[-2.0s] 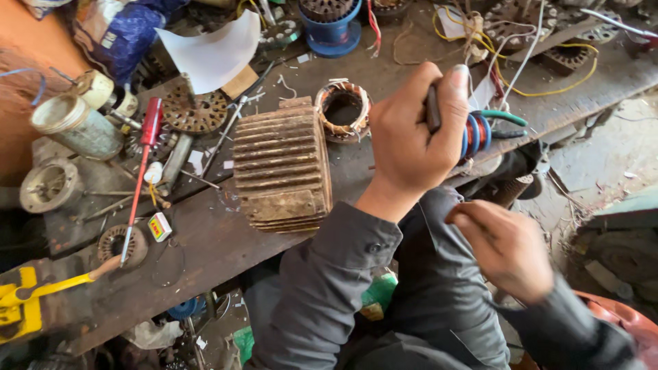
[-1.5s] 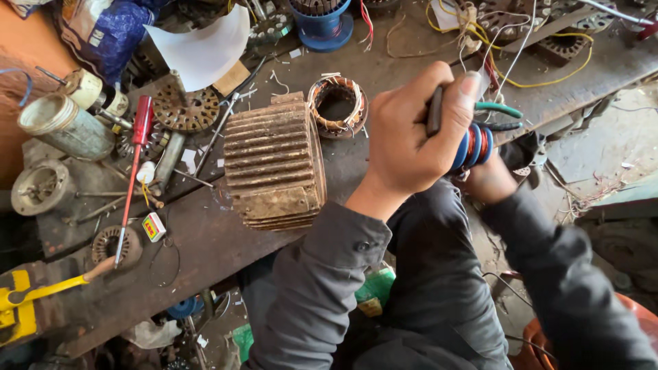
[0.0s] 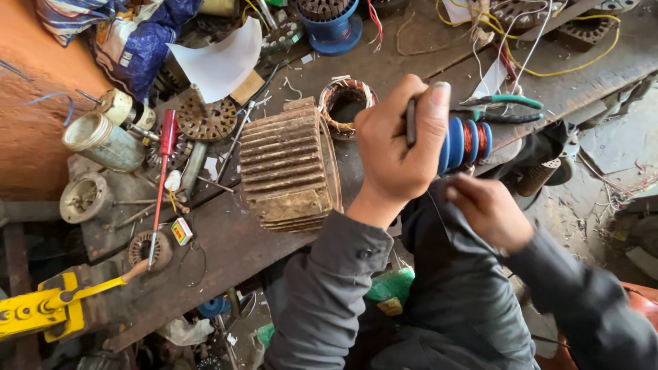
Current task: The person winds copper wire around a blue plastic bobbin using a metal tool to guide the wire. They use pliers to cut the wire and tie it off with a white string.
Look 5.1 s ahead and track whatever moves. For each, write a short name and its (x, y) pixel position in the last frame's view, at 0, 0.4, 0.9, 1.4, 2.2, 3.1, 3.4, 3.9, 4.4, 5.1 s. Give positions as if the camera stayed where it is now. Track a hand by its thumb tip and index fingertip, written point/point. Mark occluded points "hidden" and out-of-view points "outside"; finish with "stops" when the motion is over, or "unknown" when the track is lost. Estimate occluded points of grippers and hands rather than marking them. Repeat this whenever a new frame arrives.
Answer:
blue stepped plastic bobbin with metal handle: (454, 143) (466, 158) (460, 152) (431, 142) (433, 139) (466, 166) (461, 152) (458, 153) (472, 165) (467, 164)
copper wire: (473, 142) (479, 154) (474, 148) (451, 134) (452, 132) (479, 163) (470, 145) (469, 148) (482, 161) (477, 159)
left hand: (441, 88)/(428, 118) (456, 104)/(446, 129) (444, 102)/(435, 123) (393, 88)/(396, 118) (394, 84)/(393, 119) (454, 115)/(441, 140) (438, 97)/(423, 131) (443, 100)/(428, 127) (460, 118)/(448, 132) (453, 120)/(443, 136)
right hand: (444, 194)/(444, 190) (479, 114)/(475, 109) (509, 197)/(502, 188) (453, 213)/(453, 203) (468, 228)/(465, 219) (503, 95)/(497, 87) (446, 199)/(444, 189) (455, 140)/(448, 132) (503, 127)/(497, 127) (502, 135)/(491, 131)

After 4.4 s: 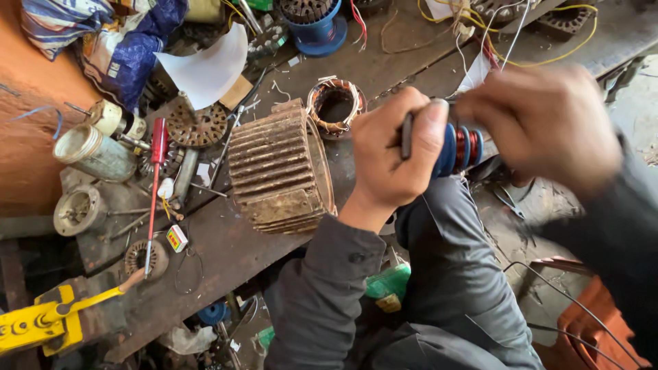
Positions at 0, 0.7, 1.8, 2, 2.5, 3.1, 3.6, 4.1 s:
blue stepped plastic bobbin with metal handle: (449, 149) (444, 149) (447, 131) (454, 149) (437, 130) (445, 129) (458, 126) (443, 133)
copper wire: (465, 148) (460, 146) (467, 127) (471, 147) (458, 126) (469, 125) (461, 115) (454, 126)
left hand: (434, 103)/(425, 119) (429, 105)/(421, 123) (431, 83)/(421, 114) (446, 96)/(436, 115) (415, 75)/(407, 110) (425, 69)/(415, 107) (440, 77)/(424, 104) (422, 88)/(410, 103)
right hand: (483, 113)/(477, 114) (482, 121)/(471, 118) (465, 211)/(462, 201) (505, 130)/(492, 127) (462, 213)/(462, 204) (452, 187)/(451, 187) (435, 213)/(429, 202) (443, 233)/(441, 222)

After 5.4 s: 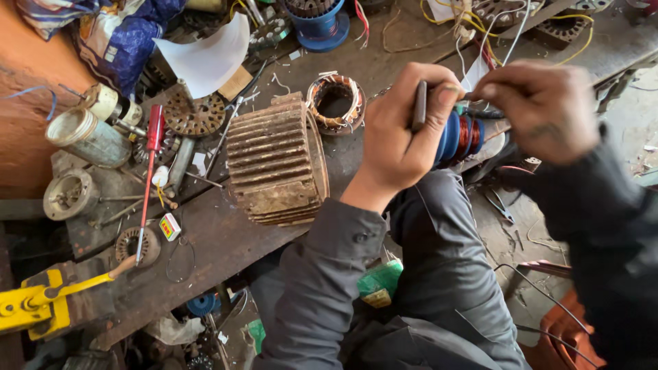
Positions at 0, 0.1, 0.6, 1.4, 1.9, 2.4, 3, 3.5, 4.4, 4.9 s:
blue stepped plastic bobbin with metal handle: (450, 137) (447, 139) (441, 153) (451, 160) (396, 121) (405, 102) (416, 110) (412, 104) (432, 123) (400, 119)
copper wire: (467, 138) (468, 143) (465, 156) (474, 158) (425, 113) (438, 97) (435, 110) (431, 103) (454, 119) (437, 128)
left hand: (454, 87)/(450, 90) (450, 88)/(447, 89) (450, 106)/(446, 108) (460, 115)/(454, 117) (368, 80)/(374, 81) (371, 51)/(372, 49) (386, 51)/(394, 58) (388, 49)/(393, 57) (428, 68)/(430, 63) (434, 130)/(377, 75)
right hand: (490, 85)/(487, 84) (451, 128)/(446, 117) (466, 119)/(467, 96) (551, 118)/(543, 117) (513, 220)/(518, 208) (439, 308)/(444, 298) (447, 131)/(446, 105) (449, 99)/(452, 73) (453, 135)/(462, 88) (433, 150)/(431, 99)

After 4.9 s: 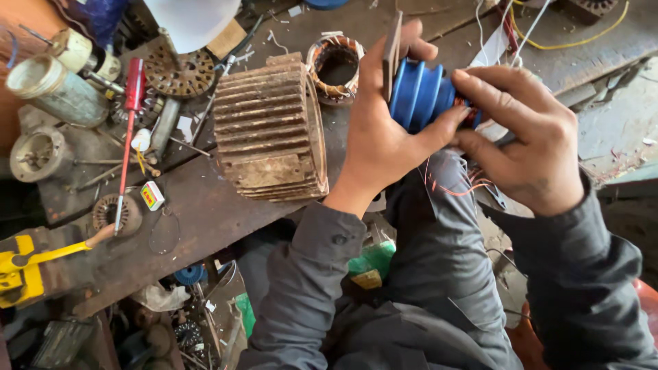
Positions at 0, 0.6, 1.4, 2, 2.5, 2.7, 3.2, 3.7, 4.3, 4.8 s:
blue stepped plastic bobbin with metal handle: (424, 98) (424, 108) (426, 98) (406, 108) (405, 96) (405, 86) (425, 96) (456, 133) (455, 133) (437, 107)
copper wire: (465, 111) (458, 120) (462, 107) (438, 119) (435, 101) (443, 88) (466, 92) (496, 131) (496, 132) (486, 103)
left hand: (459, 114)/(405, 42) (451, 122)/(404, 88) (452, 106)/(404, 75) (429, 118)/(383, 92) (433, 100)/(383, 79) (437, 90)/(383, 73) (460, 98)/(401, 81) (482, 133)/(446, 101) (477, 131)/(446, 103) (464, 103)/(419, 87)
right hand: (454, 136)/(462, 77) (451, 142)/(432, 116) (412, 190)/(415, 148) (442, 105)/(435, 102) (430, 136)/(427, 129) (426, 136)/(430, 139) (461, 188)/(463, 177) (505, 81)/(497, 76) (462, 119)/(450, 117) (441, 148)/(435, 154)

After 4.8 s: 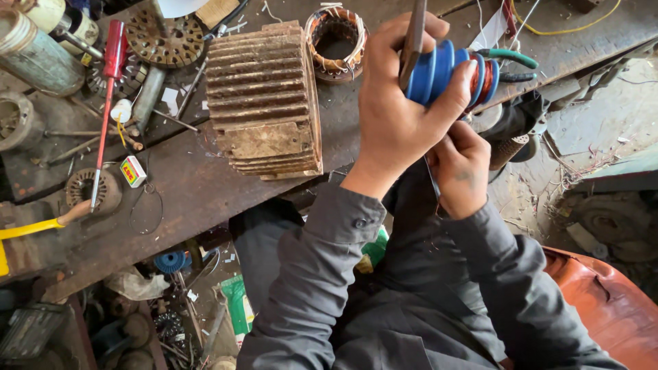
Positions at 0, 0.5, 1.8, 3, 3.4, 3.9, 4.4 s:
blue stepped plastic bobbin with metal handle: (440, 72) (455, 38) (462, 79) (432, 54) (443, 81) (443, 90) (452, 79)
copper wire: (481, 80) (467, 44) (495, 102) (473, 61) (483, 86) (478, 95) (486, 80)
left hand: (468, 68)/(423, 49) (456, 16)/(422, 47) (495, 76)/(464, 33) (445, 35)/(408, 22) (462, 64)/(427, 34) (457, 70)/(426, 52) (459, 59)/(426, 49)
right hand: (435, 127)/(429, 134) (429, 97)/(428, 101) (522, 53)/(521, 60) (437, 130)/(437, 125) (526, 63)/(518, 65) (445, 112)/(440, 104) (486, 174)/(479, 164)

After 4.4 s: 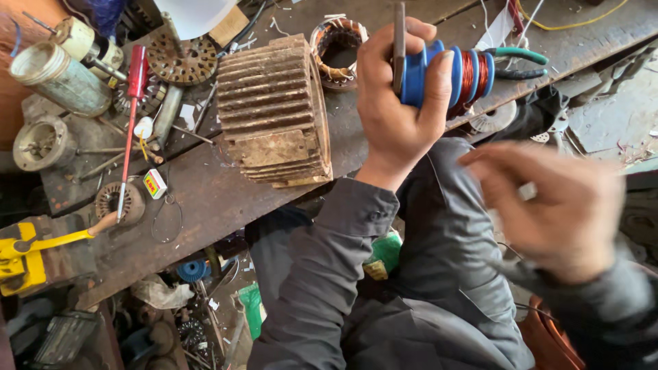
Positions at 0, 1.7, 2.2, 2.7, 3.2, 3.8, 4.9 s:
blue stepped plastic bobbin with metal handle: (440, 76) (451, 31) (450, 39) (448, 50) (447, 52) (470, 64) (444, 60)
copper wire: (473, 75) (473, 37) (474, 48) (485, 68) (478, 63) (484, 71) (465, 65)
left hand: (446, 57)/(413, 49) outside outside/(419, 2) outside outside/(418, 1) outside outside/(410, 17)
right hand: (478, 164)/(471, 155) (442, 99)/(436, 112) (513, 31)/(509, 42) (459, 54)/(456, 31) (436, 115)/(431, 120) (528, 25)/(515, 24) (516, 89)/(514, 82)

